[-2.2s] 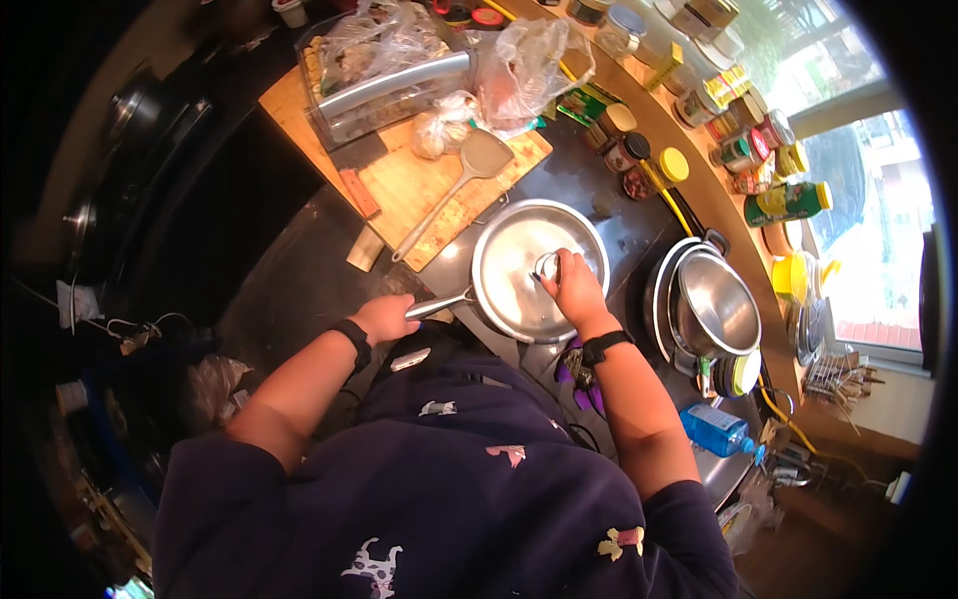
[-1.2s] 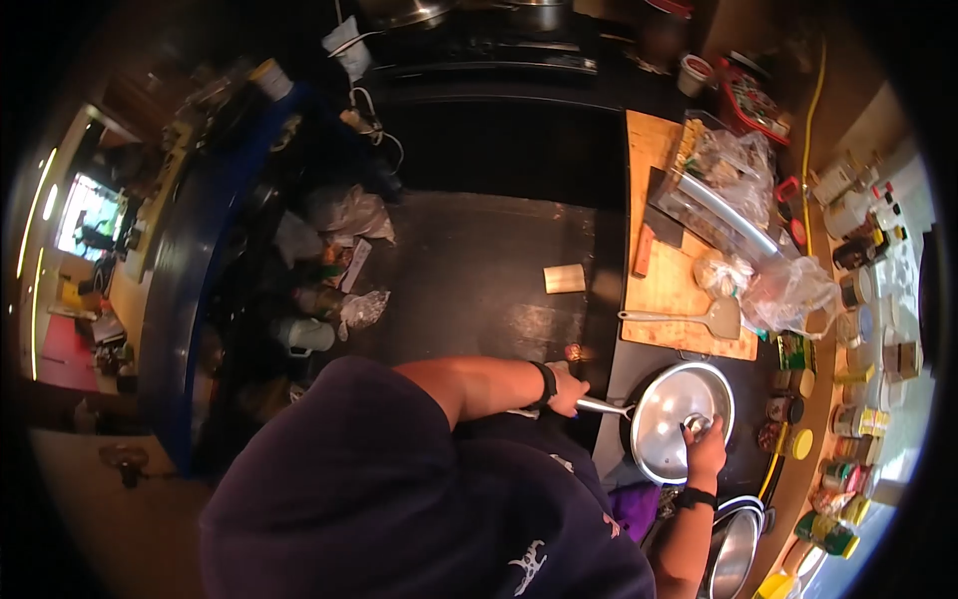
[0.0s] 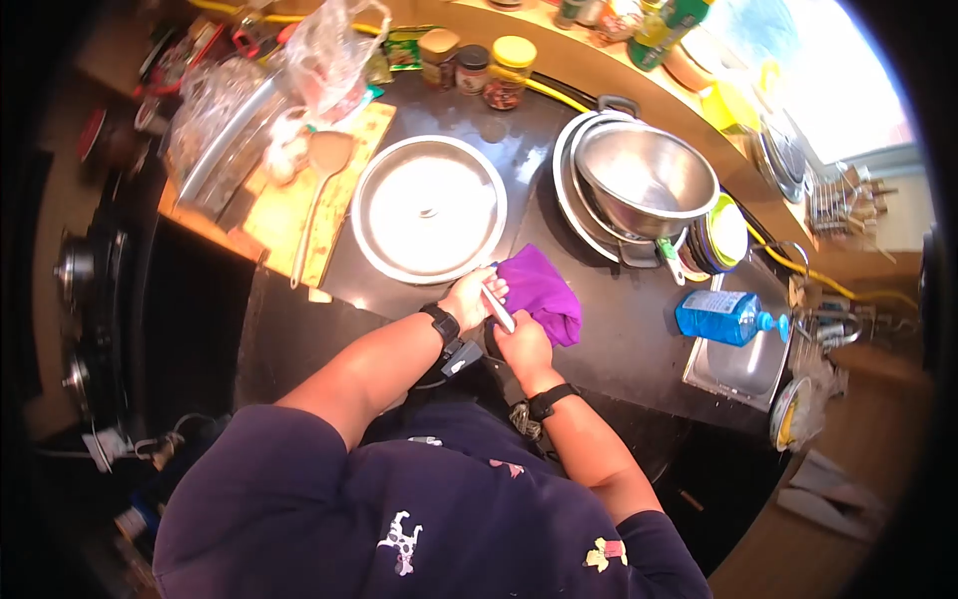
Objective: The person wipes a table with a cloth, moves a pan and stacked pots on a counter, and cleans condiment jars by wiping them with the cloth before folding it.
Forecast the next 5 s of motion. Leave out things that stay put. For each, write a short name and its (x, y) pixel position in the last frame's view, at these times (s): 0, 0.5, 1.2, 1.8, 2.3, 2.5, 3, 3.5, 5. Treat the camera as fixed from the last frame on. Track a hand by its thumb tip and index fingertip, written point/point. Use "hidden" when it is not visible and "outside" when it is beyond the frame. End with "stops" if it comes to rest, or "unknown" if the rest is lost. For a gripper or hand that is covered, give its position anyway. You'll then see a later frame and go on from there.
steel frying pan with lid: (430, 210) (425, 228) (289, 355) (236, 555) (214, 591) (207, 591) (201, 592) (207, 598) outside
left hand: (492, 266)/(496, 275) (504, 275)/(508, 283) (402, 323)/(408, 330) (258, 500)/(258, 495) (204, 542)/(202, 538) (188, 542)/(187, 542) (182, 552)/(180, 548) (190, 561)/(189, 560) (192, 559)/(191, 551)
right hand: (499, 326)/(513, 323) (528, 325)/(537, 321) (440, 360)/(446, 348) (266, 522)/(263, 513) (202, 558)/(199, 550) (183, 551)/(179, 543) (170, 551)/(167, 544) (183, 565)/(178, 559) (184, 525)/(184, 516)

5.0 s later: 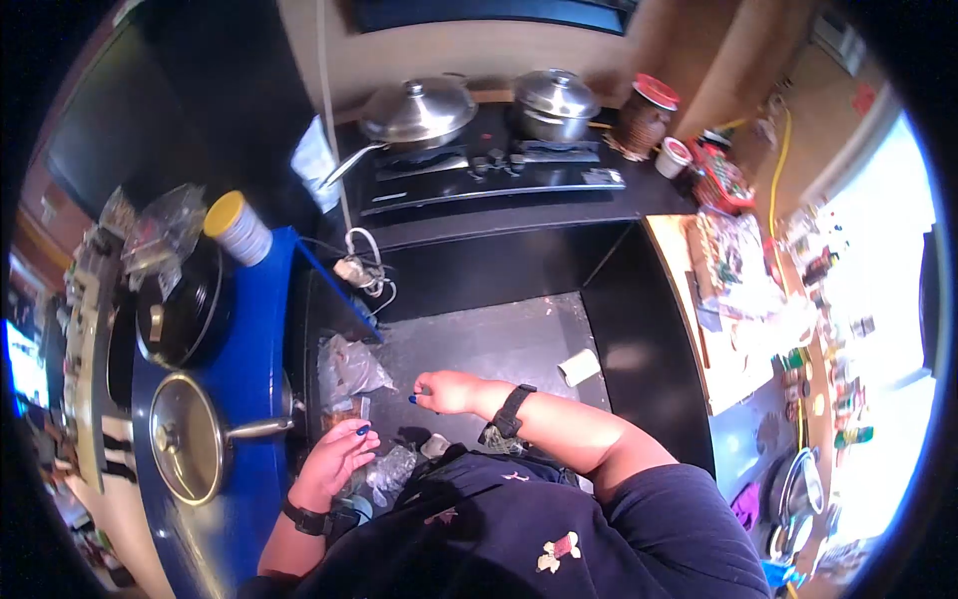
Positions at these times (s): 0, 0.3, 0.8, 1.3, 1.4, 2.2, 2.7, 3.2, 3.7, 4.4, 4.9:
purple cloth: (745, 505) (745, 505) (745, 505) (745, 505) (745, 505) (745, 474) (762, 435) (772, 408) (755, 411) (724, 432) (728, 470)
left hand: (359, 433)/(366, 423) (482, 417)/(483, 406) (666, 407)/(671, 400) (718, 393)/(723, 394) (721, 401)/(725, 402) (756, 484)/(743, 492) (778, 441)/(768, 443) (789, 413)/(780, 414) (770, 416)/(758, 421) (734, 436)/(718, 446) (737, 479)/(724, 485)
right hand: (417, 399)/(418, 389) (564, 397)/(553, 382) (686, 449)/(682, 443) (718, 498)/(715, 502) (723, 504)/(720, 508) (745, 494)/(742, 497) (769, 443)/(766, 445) (782, 413)/(781, 413) (761, 417)/(761, 422) (727, 445)/(722, 453) (726, 491)/(722, 494)

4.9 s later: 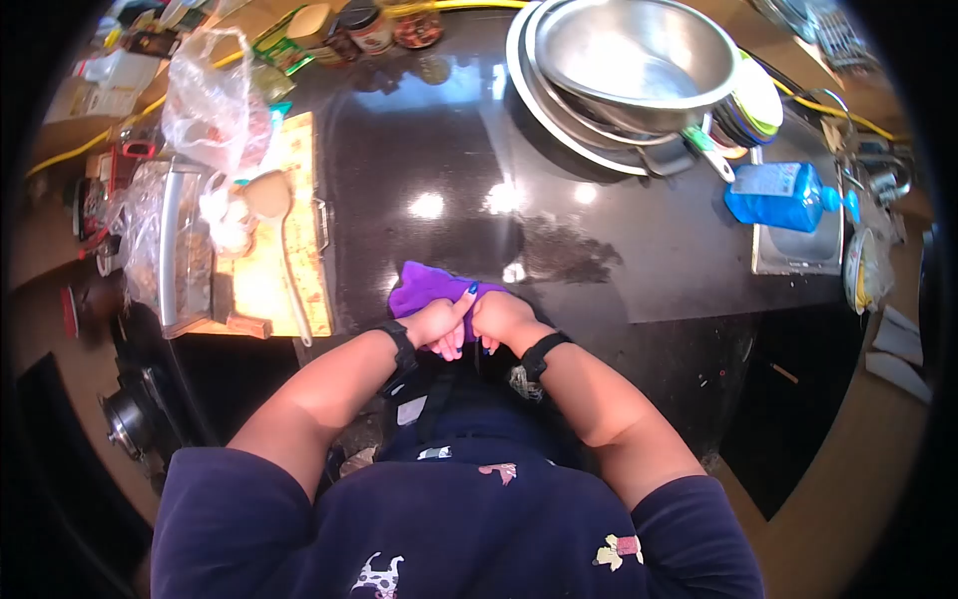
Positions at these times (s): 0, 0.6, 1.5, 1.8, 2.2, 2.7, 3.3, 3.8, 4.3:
purple cloth: (446, 297) (576, 292) (360, 313) (389, 300) (620, 238) (722, 263) (558, 287) (489, 288) (484, 279)
left hand: (470, 287)/(457, 343) (611, 288)/(592, 337) (363, 282)/(376, 325) (398, 264)/(404, 311) (646, 215)/(627, 257) (745, 259)/(729, 287) (564, 266)/(556, 312) (501, 268)/(498, 317) (505, 260)/(498, 311)
right hand: (482, 320)/(481, 335) (600, 307)/(592, 327) (374, 312)/(379, 325) (409, 297)/(408, 314) (634, 243)/(627, 253) (729, 271)/(724, 283) (572, 297)/(565, 310) (507, 295)/(510, 310) (510, 288)/(509, 305)

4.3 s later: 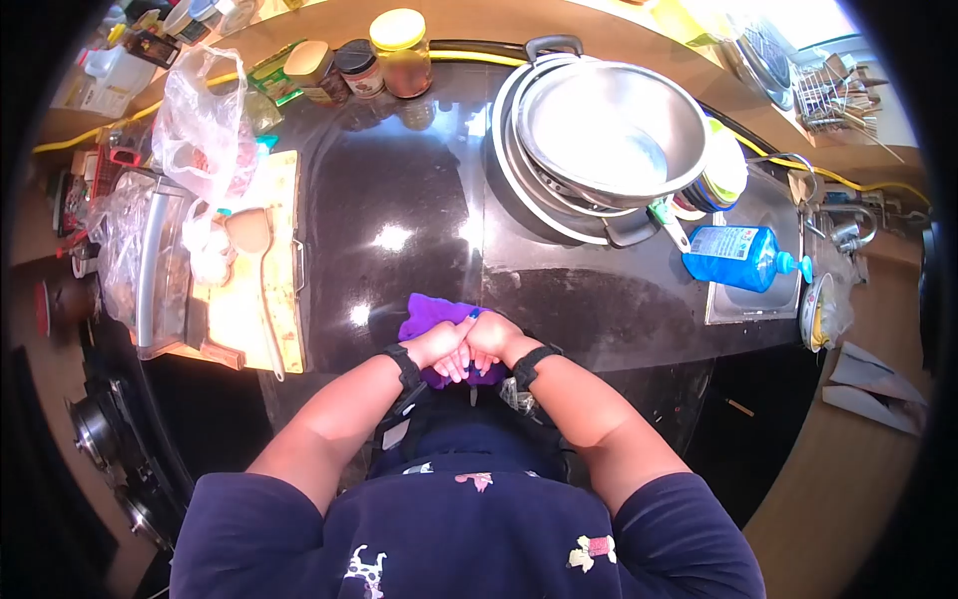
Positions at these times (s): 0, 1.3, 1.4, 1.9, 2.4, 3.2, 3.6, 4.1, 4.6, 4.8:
stack of steel pots and bowls: (600, 144) (600, 144) (593, 141) (587, 144) (590, 196) (380, 479) outside outside outside outside
purple cloth: (451, 331) (477, 318) stops
left hand: (471, 315)/(462, 361) (555, 212)/(546, 218) (548, 212)/(548, 218) (528, 214)/(532, 213) (501, 274)/(510, 261) (417, 507)/(413, 498) (449, 596)/(444, 592) outside outside outside
right hand: (474, 340)/(472, 356) (644, 292)/(632, 286) (644, 290)/(632, 284) (656, 287)/(644, 282) (659, 278)/(648, 270) (545, 382)/(530, 382) (469, 492)/(456, 490) (433, 558)/(430, 556) (389, 535)/(387, 533) (390, 532)/(388, 529)

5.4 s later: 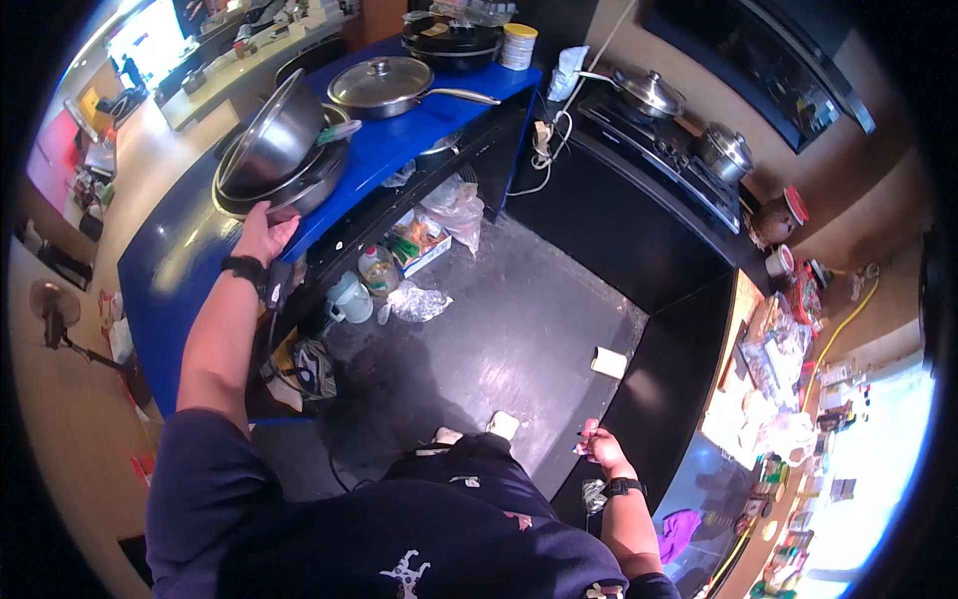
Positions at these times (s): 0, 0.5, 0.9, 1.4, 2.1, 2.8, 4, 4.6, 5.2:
stack of steel pots and bowls: (281, 151) (300, 182) hidden hidden hidden hidden hidden hidden hidden
purple cloth: (678, 533) (678, 533) (678, 533) (681, 538) (719, 543) outside (685, 562) outside (682, 542)
left hand: (272, 199)/(287, 208) (438, 335)/(440, 338) (624, 464)/(631, 463) (687, 542)/(668, 539) (724, 547)/(715, 538) outside (694, 565)/(687, 553) outside (689, 545)/(675, 536)
right hand: (590, 441)/(582, 434) (598, 493)/(592, 491) (638, 547)/(634, 543) (667, 542)/(666, 538) (711, 545)/(711, 541) outside (680, 566)/(678, 560) outside (672, 542)/(668, 539)

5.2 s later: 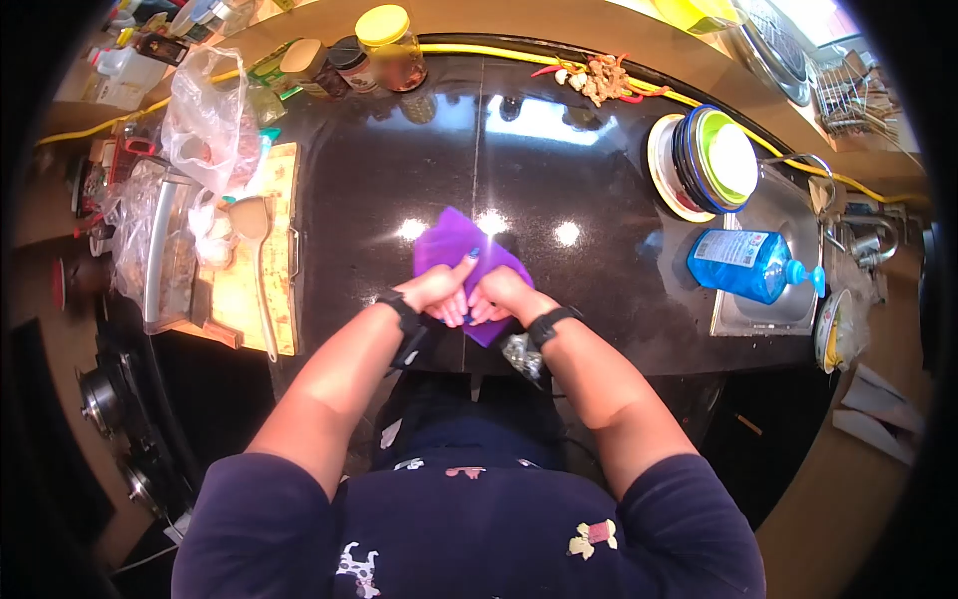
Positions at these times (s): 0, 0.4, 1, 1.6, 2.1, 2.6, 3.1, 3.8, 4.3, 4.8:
purple cloth: (470, 270) (415, 285) (652, 289) (672, 328) (510, 331) (539, 332) (671, 328) (582, 313) (450, 262) (400, 193)
left hand: (472, 253)/(460, 310) (405, 268)/(402, 326) (668, 278)/(634, 319) (687, 319)/(657, 359) (507, 318)/(488, 376) (539, 322)/(514, 377) (686, 325)/(654, 364) (577, 292)/(564, 349) (440, 241)/(448, 304) (387, 170)/(396, 222)
right hand: (477, 289)/(472, 304) (432, 303)/(420, 313) (663, 306)/(651, 312) (668, 341)/(659, 354) (514, 348)/(510, 366) (556, 353)/(547, 364) (675, 353)/(667, 360) (591, 331)/(582, 342) (464, 271)/(458, 289) (413, 195)/(410, 211)

